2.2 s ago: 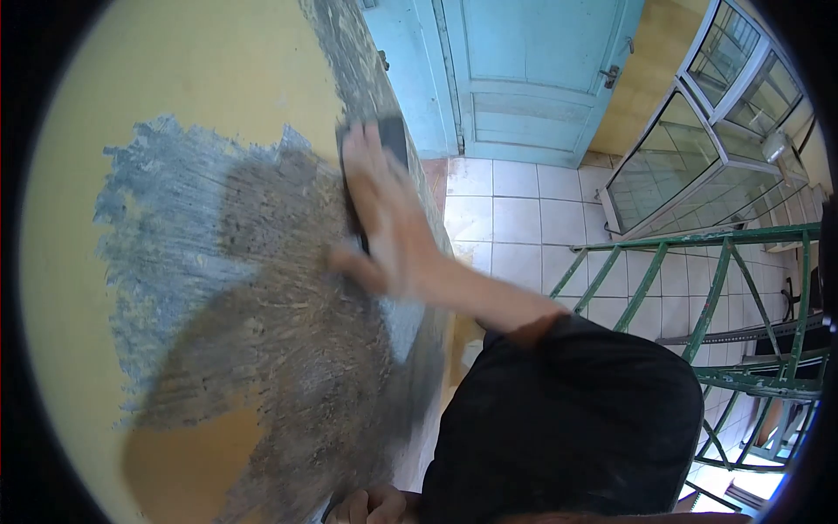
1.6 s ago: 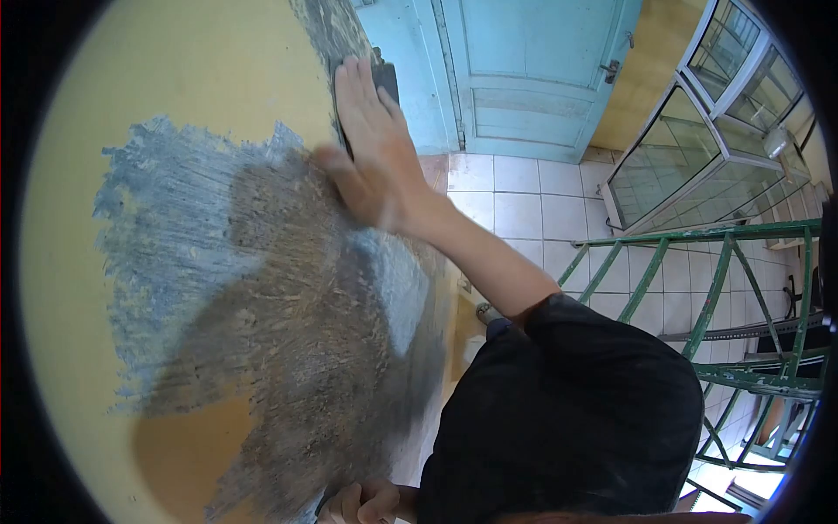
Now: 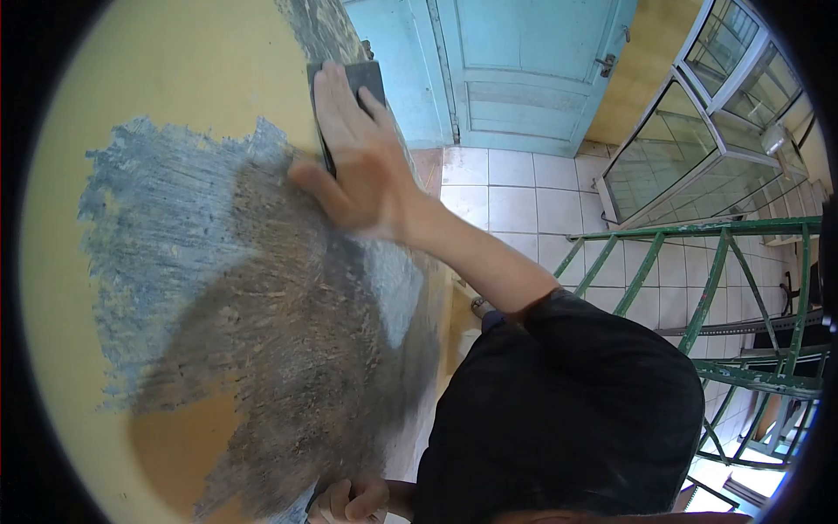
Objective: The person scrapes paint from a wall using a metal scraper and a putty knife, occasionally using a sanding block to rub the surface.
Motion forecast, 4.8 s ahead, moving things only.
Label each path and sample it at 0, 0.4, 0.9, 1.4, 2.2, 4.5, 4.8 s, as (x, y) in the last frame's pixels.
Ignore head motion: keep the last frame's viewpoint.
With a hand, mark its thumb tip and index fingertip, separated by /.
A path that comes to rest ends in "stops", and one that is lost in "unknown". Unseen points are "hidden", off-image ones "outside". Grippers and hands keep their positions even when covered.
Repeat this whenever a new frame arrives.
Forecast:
dark sandpaper sheet: (347, 107) (354, 91) (358, 119) (352, 152) (354, 157) (364, 172) (359, 106)
right hand: (288, 178)/(330, 73) (286, 154)/(338, 54) (309, 195)/(341, 97) (300, 258)/(332, 126) (302, 247)/(333, 130) (326, 268)/(341, 160) (302, 184)/(336, 85)

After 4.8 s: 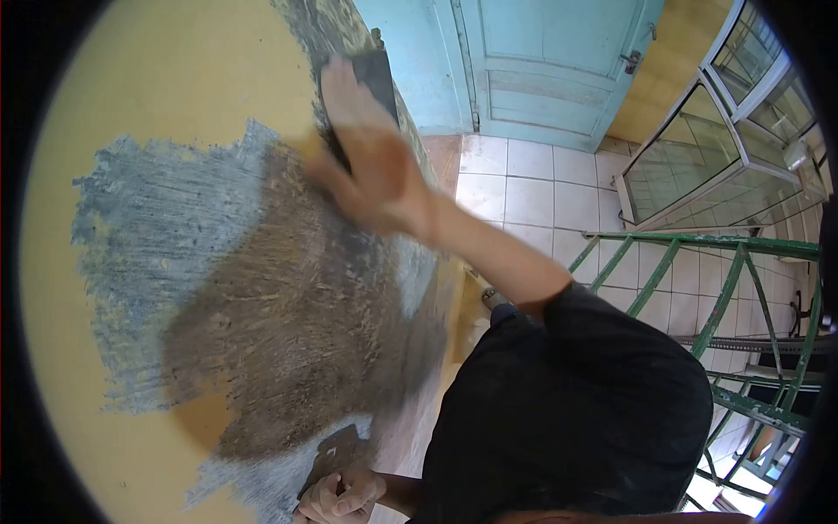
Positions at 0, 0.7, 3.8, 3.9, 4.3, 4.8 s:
dark sandpaper sheet: (359, 102) (372, 81) (368, 151) (369, 154) (384, 137) (392, 158)
right hand: (299, 184)/(335, 79) (303, 154)/(339, 61) (321, 243)/(339, 131) (327, 242)/(340, 137) (344, 194)/(360, 106) (359, 221)/(364, 138)

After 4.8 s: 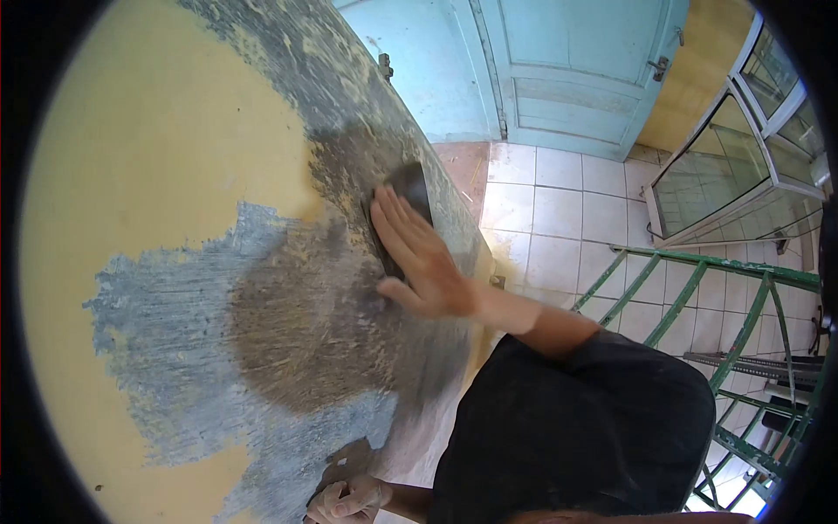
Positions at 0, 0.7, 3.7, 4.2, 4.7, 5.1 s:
dark sandpaper sheet: (401, 210) (374, 59) (420, 220) (440, 213) (474, 310) (465, 356)
right hand: (368, 277)/(372, 188) (339, 134)/(335, 46) (421, 278)/(400, 230) (451, 258)/(442, 211) (497, 291)/(483, 291) (487, 334)/(479, 337)

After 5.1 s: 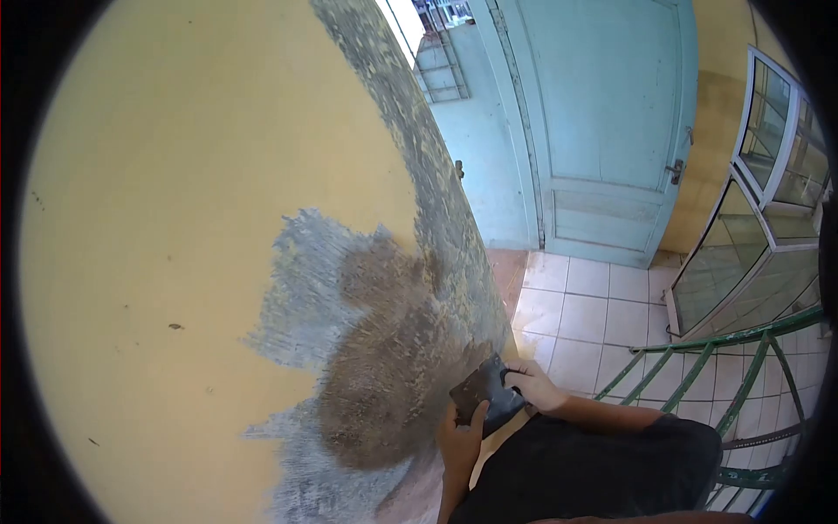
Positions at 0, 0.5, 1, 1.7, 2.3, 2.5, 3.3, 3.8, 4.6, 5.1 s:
dark sandpaper sheet: (486, 394) (481, 426) (470, 438) (504, 327) (515, 333) (528, 290) (569, 333) (577, 353) (566, 355) (569, 317)
putty knife with wooden handle: hidden hidden (520, 379) (520, 379) (520, 379) (520, 379) (520, 379) (519, 378) (588, 372) (568, 304)
left hand: (488, 403)/(473, 403) (471, 433)/(457, 437) (457, 437)/(446, 442) (473, 322)/(470, 331) (366, 225)/(348, 255) (403, 240)/(389, 261) (528, 368)/(525, 365) (522, 370)/(521, 370) (547, 384)/(546, 389) (553, 339)/(551, 327)
right hand: (506, 381)/(499, 382) (475, 424)/(473, 411) (466, 435)/(462, 423) (497, 324)/(483, 325) (511, 326)/(499, 326) (528, 279)/(521, 279) (575, 324)/(572, 324) (580, 347)/(576, 347) (570, 343)/(568, 344) (565, 303)/(561, 307)

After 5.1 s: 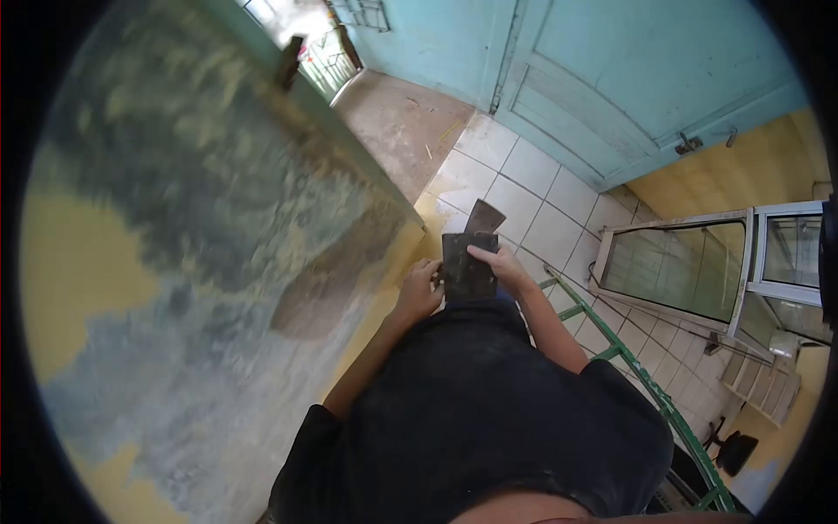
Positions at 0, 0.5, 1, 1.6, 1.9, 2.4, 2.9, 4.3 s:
dark sandpaper sheet: (469, 266) (418, 321) (344, 321) (277, 352) (270, 347) (264, 322) (257, 311) (247, 300)
putty knife with wooden handle: (482, 229) (408, 289) (392, 219) (259, 330) (251, 327) (246, 311) (237, 312) (234, 311)
left hand: (440, 284)/(444, 265) (405, 321)/(403, 311) (325, 326)/(317, 309) (233, 340)/(251, 326) (216, 327)/(239, 317) (214, 313)/(237, 320) (210, 315)/(230, 305) (212, 316)/(231, 302)
right hand: (471, 248)/(466, 245) (405, 314)/(404, 305) (390, 253)/(379, 242) (281, 349)/(233, 269) (289, 351)/(251, 278) (316, 343)/(283, 286) (312, 333)/(273, 294) (306, 333)/(263, 299)

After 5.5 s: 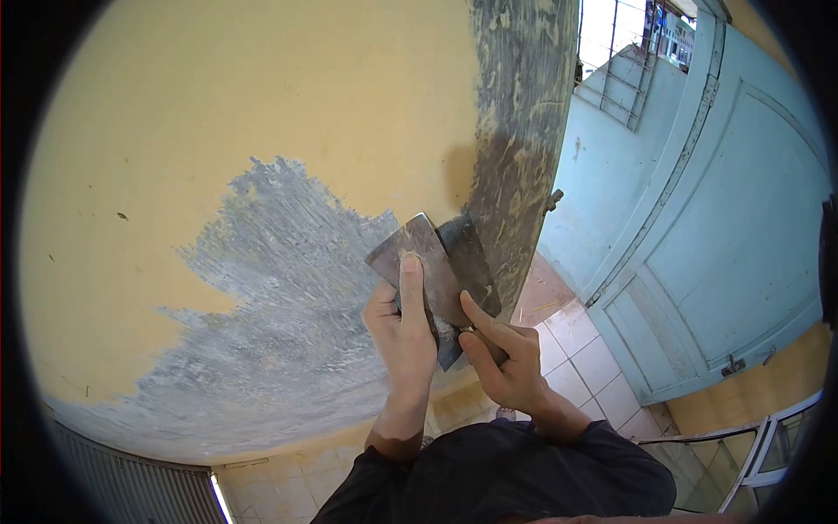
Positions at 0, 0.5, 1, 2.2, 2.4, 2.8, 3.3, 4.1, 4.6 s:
dark sandpaper sheet: (456, 286) (465, 308) (455, 322) (462, 313) (463, 313) (466, 301) (450, 258) (473, 308) (472, 277)
putty knife with wooden handle: (429, 280) (439, 300) (438, 314) (436, 310) (436, 310) (434, 305) (407, 260) (438, 310) (423, 283)
left hand: (408, 264)/(423, 296) (421, 286)/(431, 316) (427, 305)/(436, 305) (426, 302)/(438, 311) (425, 300)/(437, 310) (423, 295)/(435, 302) (388, 253)/(410, 264) (425, 297)/(440, 308) (406, 270)/(428, 282)
right hand: (468, 340)/(468, 294) (479, 352)/(476, 310) (468, 357)/(469, 319) (469, 357)/(468, 317) (468, 358)/(468, 319) (468, 354)/(468, 312) (452, 325)/(449, 276) (478, 367)/(475, 334) (478, 345)/(476, 306)

